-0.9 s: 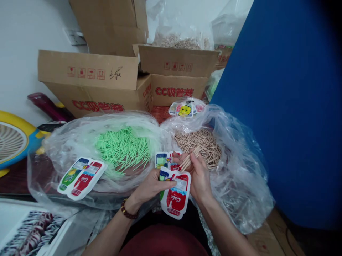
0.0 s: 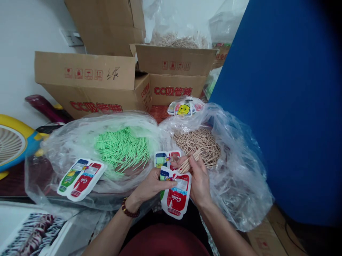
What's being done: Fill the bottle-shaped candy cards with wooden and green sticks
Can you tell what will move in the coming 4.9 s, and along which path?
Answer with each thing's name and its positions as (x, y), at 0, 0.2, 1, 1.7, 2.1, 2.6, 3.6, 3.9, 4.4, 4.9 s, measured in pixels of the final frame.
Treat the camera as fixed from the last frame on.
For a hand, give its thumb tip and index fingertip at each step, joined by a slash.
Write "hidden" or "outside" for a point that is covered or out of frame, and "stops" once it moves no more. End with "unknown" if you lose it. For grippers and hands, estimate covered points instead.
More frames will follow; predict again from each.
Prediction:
bottle-shaped cola candy card: (175, 191) (175, 191) (172, 173) (170, 168) (168, 169) (167, 171) (148, 177) (152, 178) (159, 182) (167, 189)
bunch of wooden sticks: (190, 161) (190, 161) (178, 166) (176, 161) (174, 163) (172, 166) (148, 169) (153, 170) (162, 174) (170, 184)
single wooden stick: hidden hidden hidden hidden hidden hidden hidden hidden (195, 145) (173, 160)
left hand: (177, 184)/(178, 182) (177, 183)/(178, 178) (175, 164)/(173, 163) (170, 167)/(167, 158) (171, 166)/(171, 164) (172, 171)/(171, 166) (150, 171)/(150, 166) (155, 172)/(155, 167) (164, 175)/(164, 166) (172, 186)/(174, 183)
right hand: (190, 157)/(190, 156) (189, 159)/(187, 155) (182, 159)/(175, 149) (172, 170)/(172, 162) (174, 172)/(173, 165) (173, 172)/(175, 170) (162, 166)/(161, 167) (195, 153)/(194, 155) (193, 147)/(193, 147) (176, 149)/(178, 146)

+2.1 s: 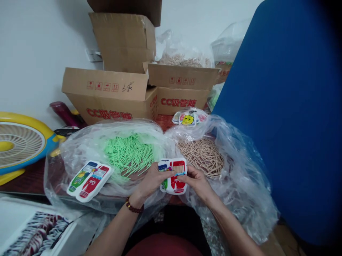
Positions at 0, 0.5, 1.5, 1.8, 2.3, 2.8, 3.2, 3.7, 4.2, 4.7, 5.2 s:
bottle-shaped cola candy card: (173, 176) (172, 177) (153, 182) (157, 184) (164, 188) (171, 195) (171, 194) (172, 195) (168, 200) (171, 194) (172, 175)
bunch of wooden sticks: (179, 169) (177, 171) (156, 174) (161, 175) (168, 180) (176, 189) (177, 187) (177, 186) (174, 195) (176, 188) (177, 168)
single wooden stick: hidden hidden hidden hidden (199, 154) (179, 166) (177, 171) hidden hidden hidden hidden
left hand: (177, 172)/(176, 170) (177, 176)/(176, 172) (157, 176)/(157, 171) (161, 177)/(161, 172) (170, 180)/(170, 172) (177, 191)/(179, 188) (177, 188)/(179, 177) (179, 187)/(179, 176) (176, 195)/(176, 192) (174, 184)/(173, 178) (165, 177)/(161, 163)
right hand: (179, 177)/(179, 171) (178, 178)/(180, 176) (168, 172)/(167, 173) (199, 161)/(198, 164) (197, 155)/(197, 155) (182, 156)/(184, 153) (178, 164)/(180, 164) (182, 172)/(177, 178) (178, 184)/(176, 187) (179, 177)/(180, 177) (179, 166)/(176, 165)

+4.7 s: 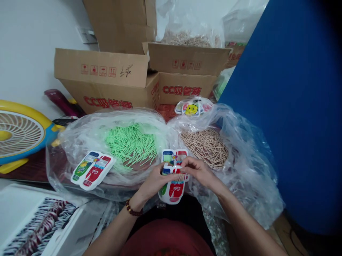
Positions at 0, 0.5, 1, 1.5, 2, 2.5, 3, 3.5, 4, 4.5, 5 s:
bottle-shaped cola candy card: (173, 183) (174, 165) stops
bottle-shaped cola candy card: (92, 169) (92, 169) (92, 169) (92, 169) (92, 169) (88, 167) (85, 166) (82, 166) (73, 163) (70, 166) (95, 193)
bunch of wooden sticks: (179, 178) (180, 159) (182, 159) stops
left hand: (177, 175)/(176, 169) (167, 167)/(164, 153) (97, 162)/(92, 156) (87, 161)/(82, 157) (87, 160)/(84, 157) (85, 157)/(83, 156) (83, 156)/(83, 159) (75, 157)/(79, 159) (69, 154)/(70, 154) (62, 158)/(62, 156) (93, 174)/(95, 175)
right hand: (182, 168)/(184, 168) (182, 156)/(179, 156) (152, 159)/(153, 160) (139, 148)/(139, 148) (134, 145)/(135, 147) (128, 141)/(126, 142) (127, 149)/(129, 153) (126, 151)/(128, 157) (126, 153)/(126, 157) (130, 145)/(133, 144) (133, 163)/(134, 161)

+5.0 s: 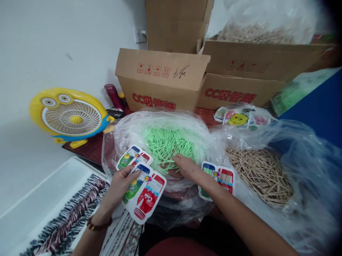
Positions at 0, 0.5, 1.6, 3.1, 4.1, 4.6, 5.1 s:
bottle-shaped cola candy card: (143, 192) (151, 201) (181, 208) (190, 181) (223, 187) (224, 200) (227, 205)
bunch of green sticks: (174, 161) (178, 161) (196, 166) (182, 175) (219, 177) (223, 188) (226, 192)
left hand: (142, 172)/(141, 172) (149, 182)/(148, 184) (176, 186)/(173, 195) (178, 168)/(182, 170) (236, 189)/(228, 175) (238, 196)/(233, 194) (245, 201)/(239, 202)
right hand: (172, 167)/(173, 165) (174, 158)/(173, 163) (197, 159)/(195, 159) (192, 171)/(188, 173) (236, 181)/(232, 182) (240, 190)/(243, 195) (271, 164)/(267, 164)

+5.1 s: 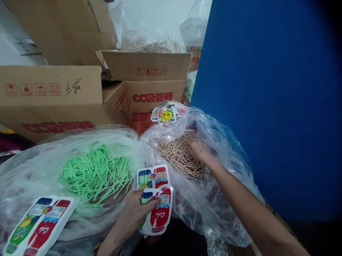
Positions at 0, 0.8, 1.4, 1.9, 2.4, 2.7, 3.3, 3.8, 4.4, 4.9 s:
bottle-shaped cola candy card: (156, 210) (144, 204) (145, 209) (147, 210) (148, 210) (151, 209) (165, 199) (175, 194) (179, 187) (178, 176)
bunch of green sticks: (146, 200) (132, 196) (134, 200) (135, 201) (136, 201) (140, 199) (156, 187) (165, 180) (170, 174) (168, 165)
bunch of wooden sticks: hidden hidden hidden hidden hidden (184, 163) (182, 166) (197, 154) (194, 155) (187, 159)
left hand: (162, 199)/(161, 201) (149, 193)/(147, 197) (150, 197)/(148, 200) (151, 199)/(150, 200) (152, 198)/(152, 198) (156, 199)/(157, 198) (171, 188)/(171, 188) (179, 185)/(178, 184) (184, 179)/(183, 175) (183, 169)/(181, 169)
right hand: (189, 147)/(189, 148) (189, 148)/(186, 147) (183, 154)/(181, 155) (183, 160)/(180, 163) (181, 164)/(180, 164) (184, 162)/(181, 165) (181, 167)/(179, 168) (197, 151)/(196, 150) (192, 155)/(190, 154) (191, 149)/(184, 148)

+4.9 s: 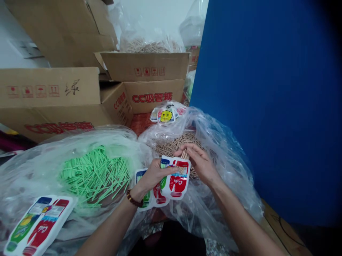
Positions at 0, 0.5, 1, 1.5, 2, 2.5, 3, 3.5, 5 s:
bottle-shaped cola candy card: (175, 177) (173, 172) (159, 170) (160, 168) (153, 171) (152, 176) (151, 190) stops
bunch of green sticks: (165, 166) (163, 165) (152, 163) (151, 162) (148, 170) (146, 177) (144, 182) hidden (148, 184)
bunch of wooden sticks: (183, 160) (181, 166) (169, 163) (170, 161) (163, 163) (162, 167) (157, 178) (160, 178) (160, 178)
left hand: (179, 170)/(178, 170) (177, 166)/(177, 166) (163, 165)/(166, 163) (162, 163)/(160, 163) (156, 168)/(155, 164) (153, 171)/(153, 170) (142, 196)/(135, 178) (34, 218)/(25, 212) unknown
right hand: (187, 150)/(181, 149) (182, 144)/(176, 148) (182, 151)/(176, 147) (163, 172)/(162, 162) (155, 173)/(155, 165) (158, 176)/(155, 168) (161, 179)/(163, 170) (117, 178)/(118, 179) unknown

